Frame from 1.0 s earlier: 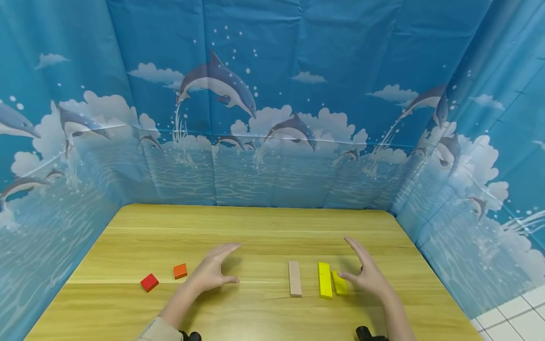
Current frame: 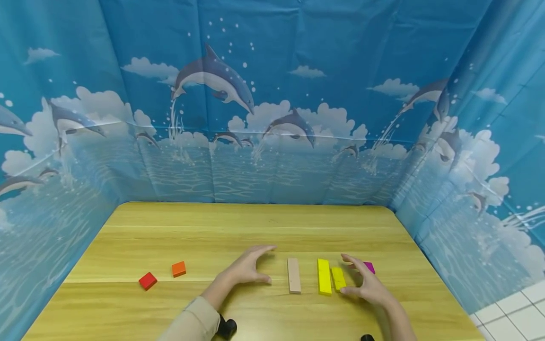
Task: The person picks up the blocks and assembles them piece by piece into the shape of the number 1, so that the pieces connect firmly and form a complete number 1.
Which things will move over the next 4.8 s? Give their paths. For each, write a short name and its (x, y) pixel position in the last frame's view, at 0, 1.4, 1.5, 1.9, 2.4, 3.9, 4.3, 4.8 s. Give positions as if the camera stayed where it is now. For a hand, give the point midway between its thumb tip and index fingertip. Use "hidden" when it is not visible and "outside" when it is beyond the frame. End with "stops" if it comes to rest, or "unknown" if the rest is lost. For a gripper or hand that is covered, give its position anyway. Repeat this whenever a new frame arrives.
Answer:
natural wood long block: (294, 276) (294, 275) (294, 275) (294, 276) (290, 279) (289, 275) (284, 274) (278, 279)
left hand: (283, 264) (300, 266) (301, 267) (301, 270) (292, 270) (289, 270) (285, 271) (277, 277)

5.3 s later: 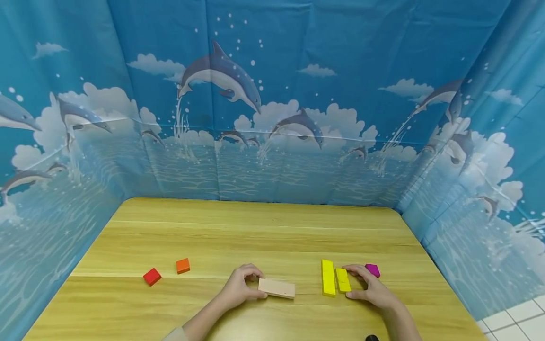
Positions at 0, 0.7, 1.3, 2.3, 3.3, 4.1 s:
natural wood long block: (277, 288) (271, 294) stops
short yellow block: (343, 280) (343, 280) (343, 280) (343, 281) (344, 276) (312, 266)
left hand: (275, 288) (269, 294) (268, 298) stops
right hand: (352, 280) (353, 280) (353, 280) (353, 280) (353, 275) (321, 266)

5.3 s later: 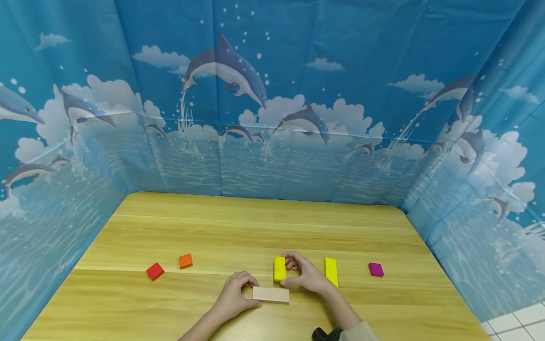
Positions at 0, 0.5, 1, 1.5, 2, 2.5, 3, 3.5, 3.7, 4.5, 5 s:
right hand: (289, 268) (287, 269) (285, 271) (286, 267) (285, 269) (284, 270) (284, 270) (288, 263) (298, 254) (334, 259) (340, 266)

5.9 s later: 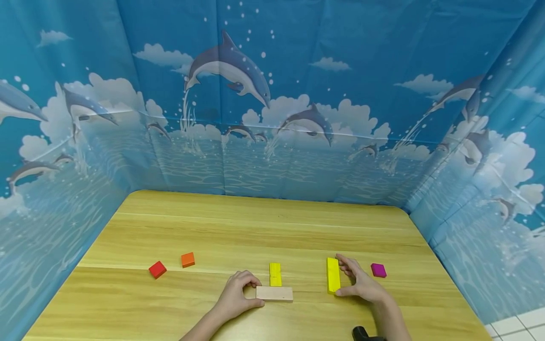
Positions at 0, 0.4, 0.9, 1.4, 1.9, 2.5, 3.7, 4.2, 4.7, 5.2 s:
long yellow block: (334, 276) (334, 276) (334, 275) (334, 275) (332, 274) (331, 269) (309, 251) (298, 247) (287, 245) (279, 242)
right hand: (344, 272) (344, 273) (343, 273) (343, 275) (341, 273) (341, 269) (319, 251) (308, 246) (296, 243) (289, 241)

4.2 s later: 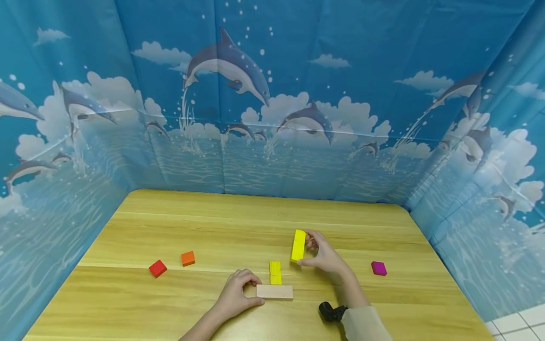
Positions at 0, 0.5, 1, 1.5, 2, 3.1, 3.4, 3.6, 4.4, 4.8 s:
long yellow block: (298, 246) (287, 244) (279, 241) (276, 244) stops
right hand: (308, 245) (296, 242) (289, 240) stops

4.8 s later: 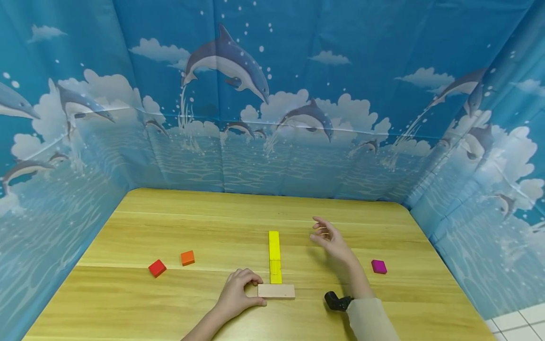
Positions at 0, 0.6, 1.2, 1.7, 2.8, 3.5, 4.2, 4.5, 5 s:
magenta square block: (379, 266) (379, 266) (379, 266) (379, 266) (379, 268) (379, 265) (354, 243) (338, 234) (316, 224)
right hand: (320, 227) (363, 239) (388, 256) (389, 263) (390, 269) (391, 266) (365, 244) (348, 236) (326, 225)

